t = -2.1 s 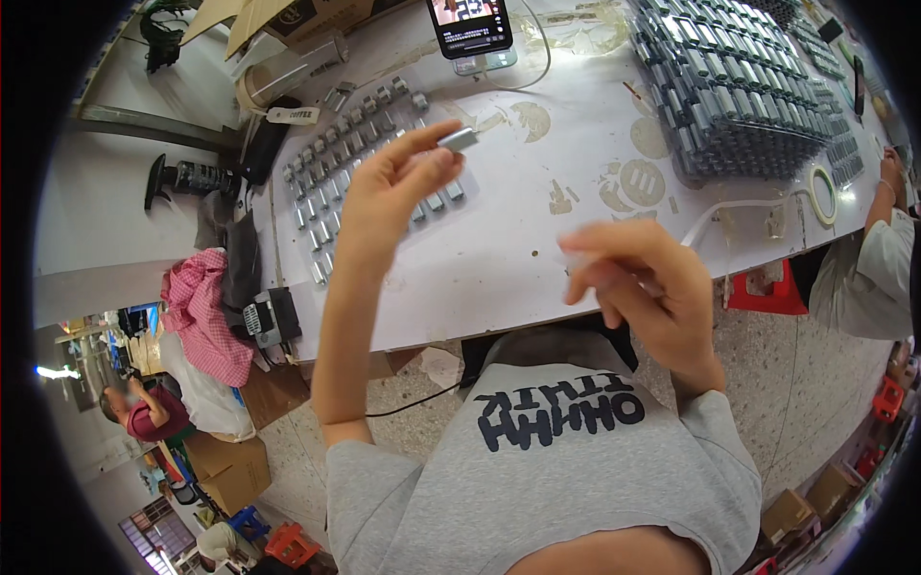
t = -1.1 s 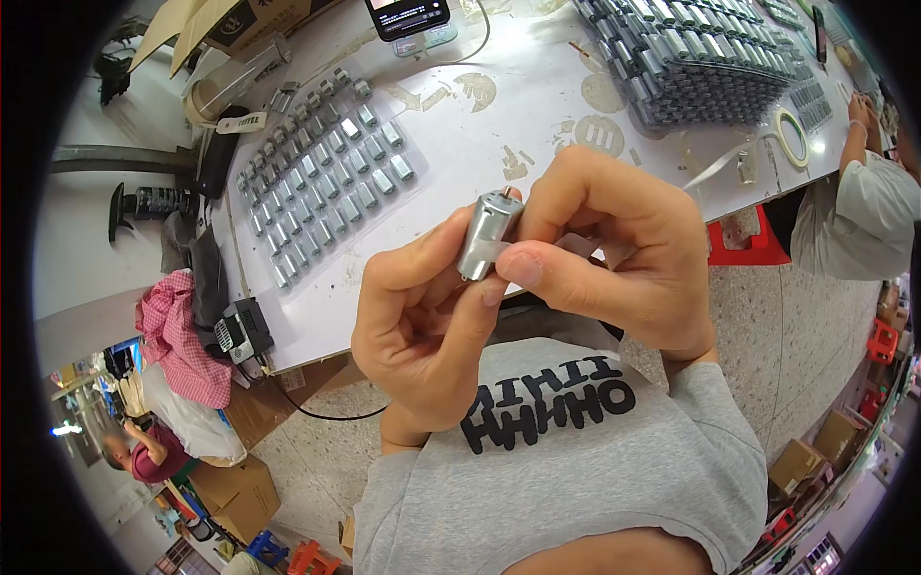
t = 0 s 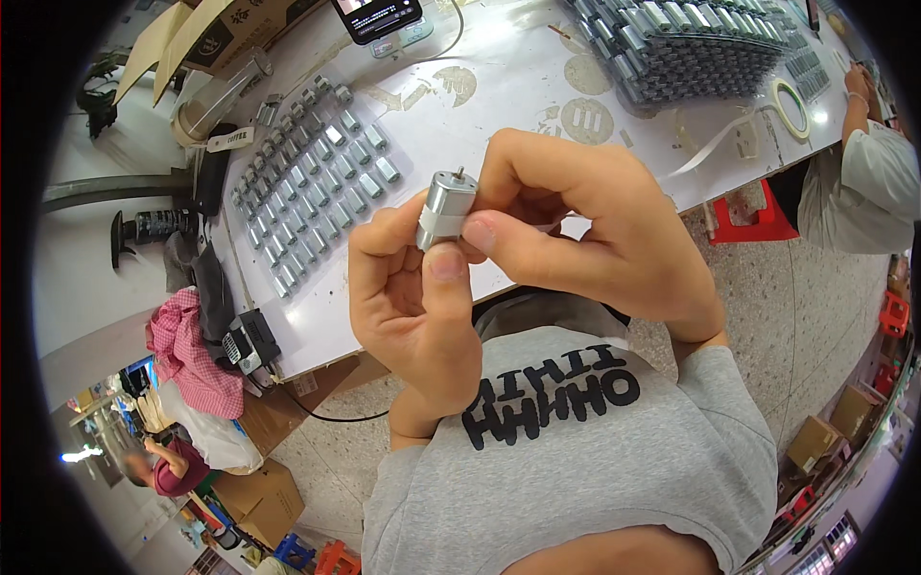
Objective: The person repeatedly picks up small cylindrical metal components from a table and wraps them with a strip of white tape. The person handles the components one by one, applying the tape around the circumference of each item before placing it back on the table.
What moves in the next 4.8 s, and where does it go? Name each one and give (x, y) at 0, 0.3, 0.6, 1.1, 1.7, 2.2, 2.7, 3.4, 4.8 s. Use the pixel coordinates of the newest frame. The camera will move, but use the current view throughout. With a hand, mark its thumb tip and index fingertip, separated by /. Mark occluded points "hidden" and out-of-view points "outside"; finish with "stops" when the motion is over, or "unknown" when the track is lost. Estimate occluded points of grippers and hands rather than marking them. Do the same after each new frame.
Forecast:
small silver metal motor: (446, 210) (453, 219) (479, 210) (480, 198) (476, 235) (525, 193) (502, 216) (552, 209) (567, 233)
strip of white tape: (455, 226) (524, 219) (563, 206) (494, 211) (493, 243) (511, 232) (530, 220) hidden (576, 236)
left hand: (430, 246)/(414, 203) (410, 254)/(436, 203) (428, 245)/(475, 207) (502, 229)/(455, 153) (524, 274)/(442, 178) (562, 246)/(501, 134) (553, 238)/(492, 154) (588, 270)/(530, 110) (599, 314)/(507, 183)
right hand: (476, 239)/(506, 230) (471, 251)/(499, 207) (466, 248)/(490, 193) (510, 217)/(503, 200) (517, 242)/(531, 242) (512, 231)/(538, 205) (565, 225)/(576, 223) (570, 225)/(560, 221) (606, 237)/(616, 230)

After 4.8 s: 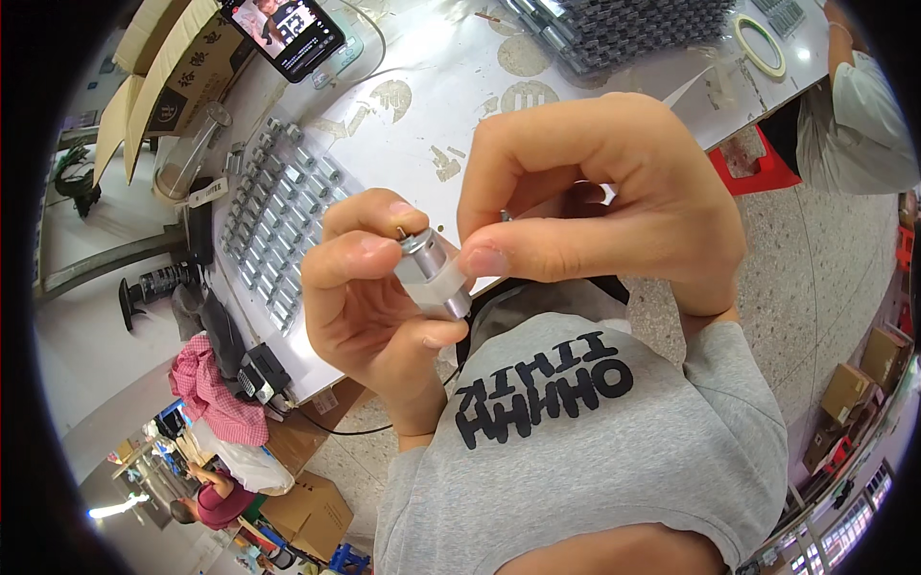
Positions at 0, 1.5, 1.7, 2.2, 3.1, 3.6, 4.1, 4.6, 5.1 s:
small silver metal motor: (436, 275) (441, 207) (449, 221) (255, 199) (280, 148) hidden hidden hidden hidden
small silver metal motor: hidden hidden hidden hidden hidden hidden hidden (265, 179) (360, 201)
strip of white tape: (455, 272) (642, 114) (616, 131) (610, 145) (605, 123) (623, 104) (452, 215) (472, 230) (396, 276)
left hand: (484, 353)/(362, 242) (450, 228)/(413, 186) (451, 239)/(435, 198) (266, 202)/(258, 192) (288, 157)/(284, 152) (271, 73)/(264, 55) (279, 172)/(271, 160) (267, 185)/(261, 172) (353, 235)/(353, 167)
right hand: (489, 265)/(505, 252) (481, 234)/(489, 213) (495, 254)/(494, 249) (517, 209)/(513, 207) (487, 213)/(485, 205) (490, 202)/(489, 197) (467, 222)/(443, 208) (492, 237)/(478, 219) (430, 285)/(416, 255)

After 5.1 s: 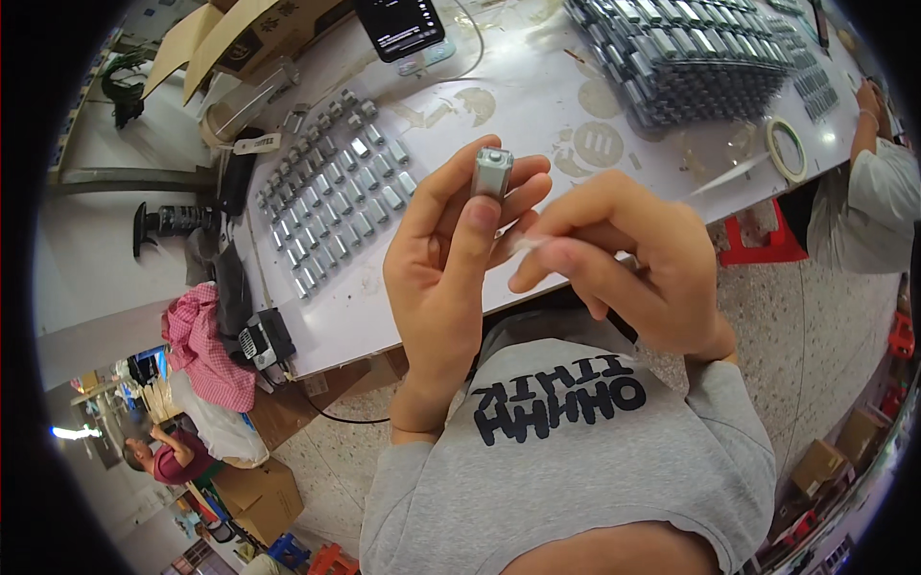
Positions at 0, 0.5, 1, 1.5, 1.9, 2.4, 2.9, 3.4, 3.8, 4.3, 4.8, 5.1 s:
small silver metal motor: (491, 175) (521, 246) (537, 245) (509, 215) (522, 220) (549, 228) (549, 217) (561, 202) (567, 209) (582, 199) (584, 214) (573, 232)
strip of white tape: (525, 244) (526, 268) (592, 253) (521, 231) (531, 234) (609, 208) (629, 211) (571, 216) (637, 209) (593, 219) (649, 216) (632, 214)
left hand: (482, 202)/(485, 146) (527, 287)/(488, 202) (541, 289)/(505, 220) (499, 247)/(486, 200) (518, 248)/(484, 171) (565, 262)/(539, 180) (528, 245)/(524, 172) (566, 222)/(555, 165) (569, 247)/(549, 182) (586, 228)/(578, 173) (594, 236)/(574, 182) (568, 247)/(534, 166)
right hand: (557, 257)/(547, 231) (547, 280)/(565, 278) (532, 282)/(577, 266) (548, 247)/(553, 241) (553, 247)/(575, 239) (547, 261)/(571, 212) (577, 233)/(587, 220) (586, 227)/(593, 216) (586, 227)/(612, 216) (612, 230)/(618, 220) (615, 234)/(627, 230) (604, 235)/(614, 228)

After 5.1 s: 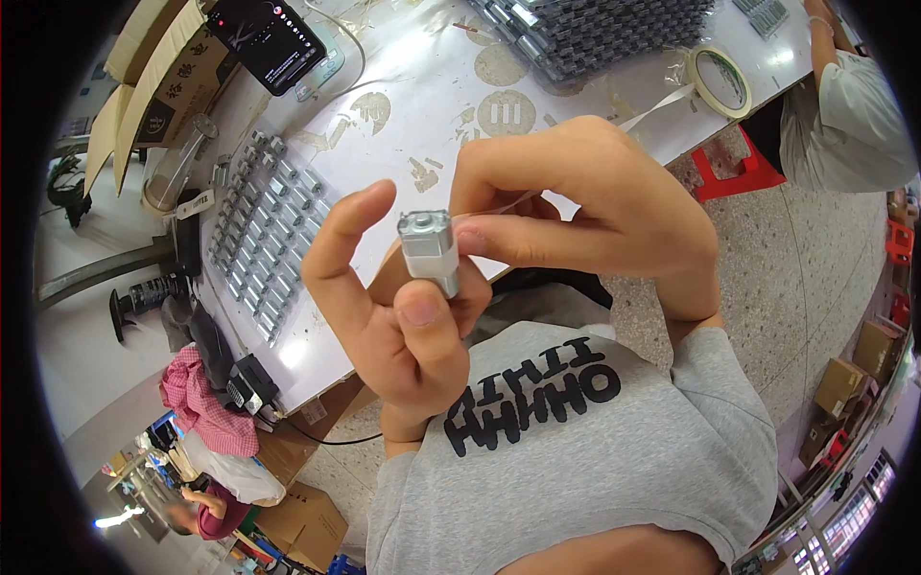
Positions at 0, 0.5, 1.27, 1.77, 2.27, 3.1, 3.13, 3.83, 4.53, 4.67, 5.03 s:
small silver metal motor: (429, 252) (429, 242) (426, 211) (465, 200) (249, 176) (247, 179) (246, 181) hidden hidden hidden hidden
small silver metal motor: hidden hidden hidden hidden hidden hidden hidden (246, 201) (400, 212) (398, 230) (402, 232)
roll of white tape: (718, 82) (718, 82) (718, 82) (696, 89) (701, 108) stops
strip of white tape: (511, 203) (450, 248) (505, 195) (611, 112) (526, 187) (514, 187) (513, 186) (512, 198) (403, 243) stops
left hand: (396, 286)/(372, 188) (375, 251)/(402, 193) (415, 233)/(414, 179) (463, 205)/(473, 204) (253, 181)/(253, 175) (254, 182)/(246, 174) (254, 184)/(247, 177) (252, 204)/(243, 192) (399, 252)/(382, 180) (400, 270)/(368, 194) (422, 267)/(364, 203)
right hand: (477, 240)/(494, 226) (473, 253)/(498, 228) (472, 220)/(477, 211) (496, 244)/(483, 242) (523, 197)/(518, 189) (517, 203)/(500, 196) (515, 201)/(498, 193) (508, 193)/(489, 184) (426, 253)/(442, 251) stops

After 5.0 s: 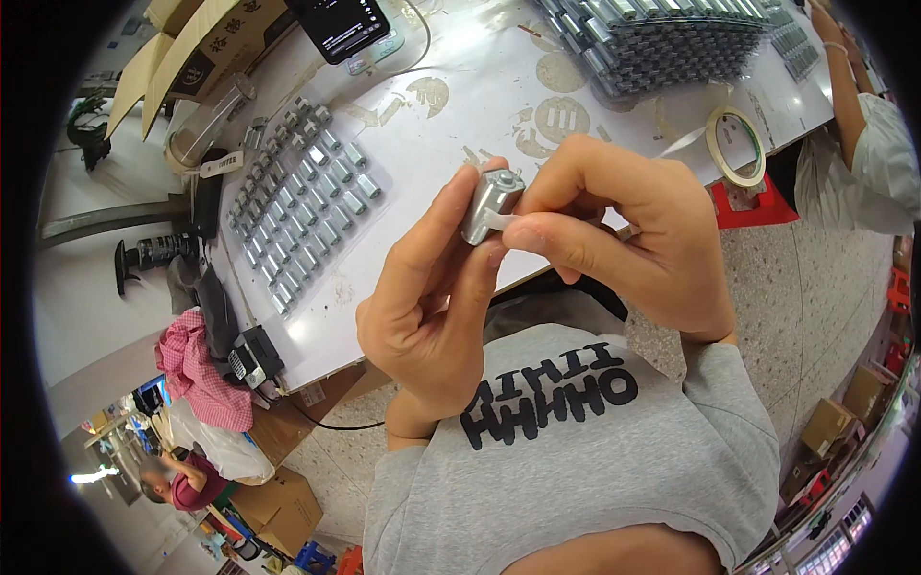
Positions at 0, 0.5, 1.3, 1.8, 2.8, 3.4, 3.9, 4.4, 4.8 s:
small silver metal motor: (492, 206) (487, 202) (470, 203) (511, 208) (478, 189) (525, 203) (521, 208) (507, 237) (493, 216)
roll of white tape: (735, 147) (735, 147) (735, 147) (735, 147) hidden hidden (552, 278) (578, 282) (600, 285)
strip of white tape: (498, 221) (550, 214) (536, 198) (704, 163) (505, 213) (536, 200) (552, 226) (538, 232) (526, 226)
left hand: (497, 245)/(455, 171) (474, 241)/(444, 190) (444, 221)/(448, 182) (504, 231)/(490, 166) (500, 208)/(453, 142) (528, 245)/(503, 178) (538, 235)/(519, 154) (532, 254)/(507, 180) (514, 220)/(491, 165)
right hand: (520, 233)/(535, 226) (492, 243)/(541, 215) (505, 238)/(536, 204) (542, 236)/(551, 230) (526, 264)/(545, 250) (551, 226)/(548, 218) (574, 250)/(576, 233) (571, 233)/(581, 226) (564, 237)/(575, 235)

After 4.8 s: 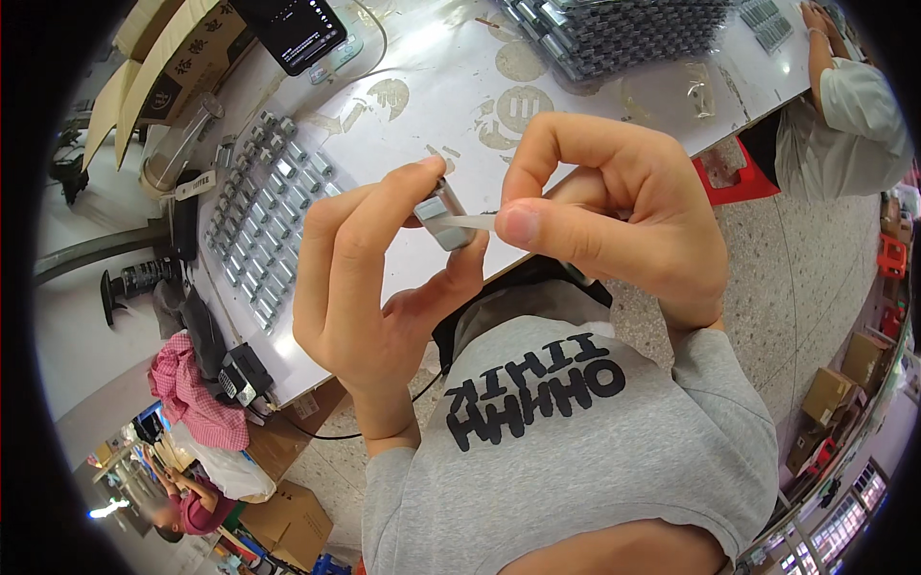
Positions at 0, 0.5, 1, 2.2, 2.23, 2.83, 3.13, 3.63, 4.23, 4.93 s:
small silver metal motor: (445, 214) (450, 215) (460, 241) (481, 243) (482, 244) (474, 218) (471, 239) (472, 242) (498, 230) (502, 275)
roll of white tape: (578, 273) hidden hidden (549, 270) (548, 272) (536, 274) (531, 274) hidden hidden hidden
strip of white tape: (475, 221) (482, 213) (481, 230) (503, 240) (503, 239) (498, 238) (495, 238) (481, 241) (511, 236) (514, 289)
left hand: (471, 216)/(434, 162) (475, 218)/(442, 160) (512, 259)/(441, 178) (526, 270)/(466, 190) (530, 273)/(465, 189) (504, 242)/(472, 164) (512, 264)/(462, 190) (498, 282)/(449, 188) (516, 250)/(500, 185) (453, 279)/(503, 214)
right hand: (514, 229)/(529, 226) (514, 208)/(533, 210) (499, 214)/(511, 216) (525, 237)/(528, 235) (522, 235)/(528, 233) (502, 219)/(517, 230) (525, 243)/(529, 240) (499, 223)/(498, 232) (533, 252)/(523, 247) (543, 310)/(538, 308)

